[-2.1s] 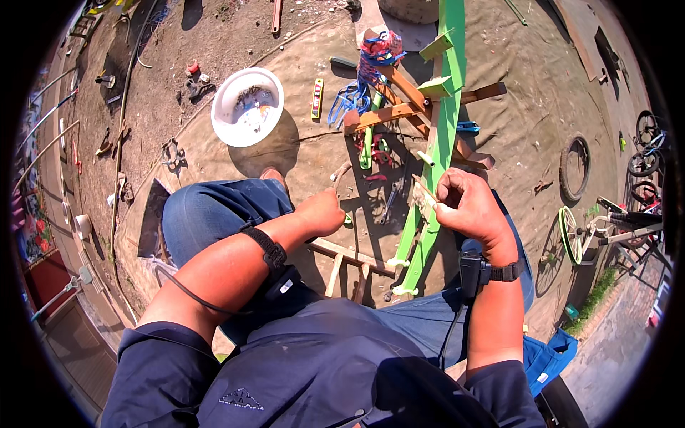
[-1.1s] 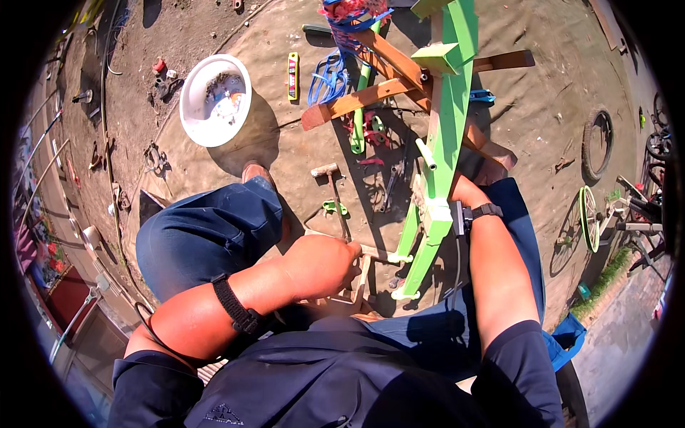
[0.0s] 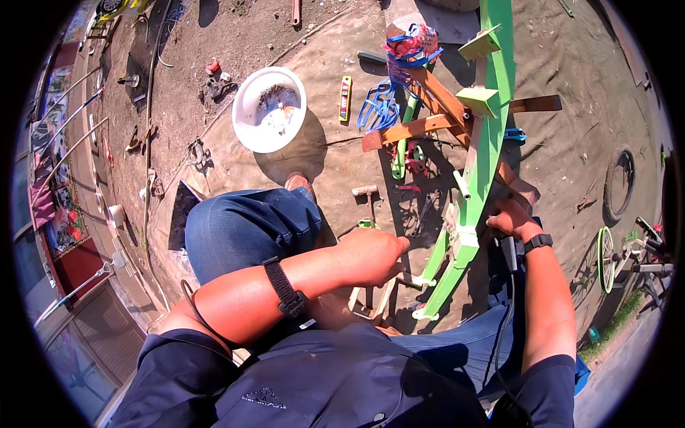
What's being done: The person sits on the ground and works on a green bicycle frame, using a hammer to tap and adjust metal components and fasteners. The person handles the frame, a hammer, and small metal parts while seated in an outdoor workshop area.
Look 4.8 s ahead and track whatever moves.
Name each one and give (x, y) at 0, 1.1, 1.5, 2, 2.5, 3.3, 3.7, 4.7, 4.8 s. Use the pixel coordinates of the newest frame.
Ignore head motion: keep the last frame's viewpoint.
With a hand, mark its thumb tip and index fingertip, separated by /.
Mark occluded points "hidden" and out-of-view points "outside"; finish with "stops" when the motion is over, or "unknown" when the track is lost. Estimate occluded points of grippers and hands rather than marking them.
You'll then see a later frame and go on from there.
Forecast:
dark threaded metal rod: hidden (446, 251) (458, 243) (409, 218) (365, 178) (370, 176) (402, 216) (442, 247) (441, 247)
small metal nut: hidden hidden hidden hidden hidden hidden (251, 72) (420, 196) (419, 197)
left hand: (393, 267)/(391, 254) (367, 196)/(389, 197) (352, 198)/(382, 219) (247, 119)/(244, 119) (284, 138)/(280, 139) (276, 126)/(284, 121) (242, 78)/(261, 66) (411, 188)/(419, 195) (409, 187)/(417, 195)
right hand: (492, 220)/(494, 215) (504, 297)/(504, 267) (549, 299)/(548, 247) (427, 202)/(421, 194) (362, 159)/(355, 171) (356, 167)/(365, 162) (398, 203)/(388, 172) (446, 249)/(430, 220) (444, 250)/(430, 220)

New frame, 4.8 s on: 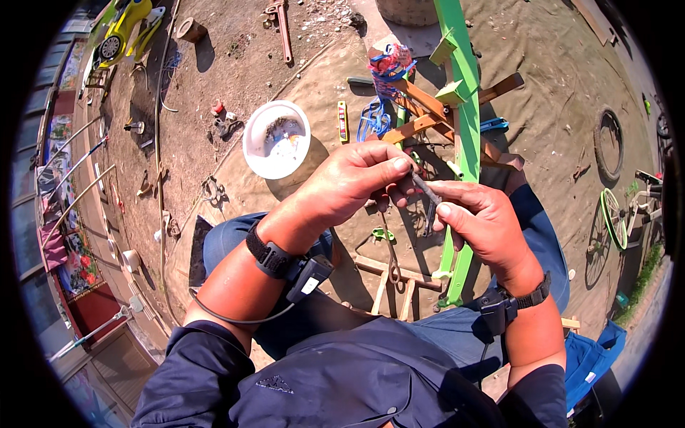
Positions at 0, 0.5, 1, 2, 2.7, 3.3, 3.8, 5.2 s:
dark threaded metal rod: (441, 207) (446, 201) (451, 186) (446, 195) (444, 188) (446, 184) (446, 184) (441, 197)
left hand: (403, 161)/(412, 169) (405, 177)/(410, 171) (403, 175)/(406, 168) (399, 179)/(406, 163) stops
right hand: (443, 207)/(427, 189) (445, 211)/(437, 188) (454, 189)/(450, 177) (439, 196)/(438, 188) (441, 193)/(442, 180) (449, 187)/(446, 176) (446, 188)/(445, 177) (433, 200)/(433, 196)

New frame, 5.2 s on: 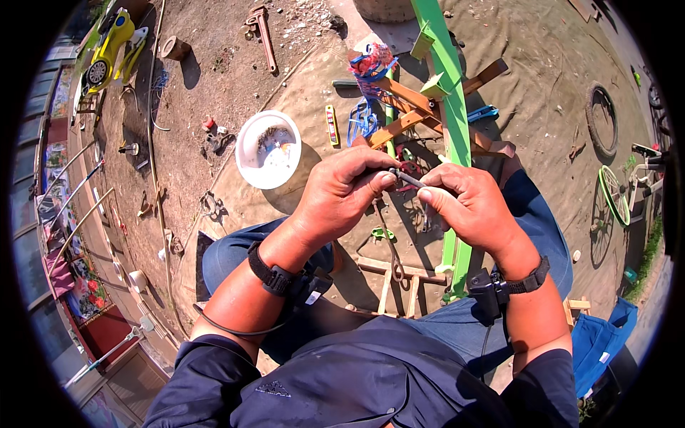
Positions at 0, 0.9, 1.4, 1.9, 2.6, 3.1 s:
left hand: (388, 179)/(392, 166) (389, 177)/(396, 168) (388, 177)/(401, 164) (367, 150)/(378, 142) (385, 167)/(393, 152) (386, 169)/(396, 154)
right hand: (425, 197)/(425, 192) (420, 191)/(415, 201) (420, 187)/(411, 210) (435, 184)/(426, 187) (433, 184)/(423, 183) (434, 184)/(425, 179)

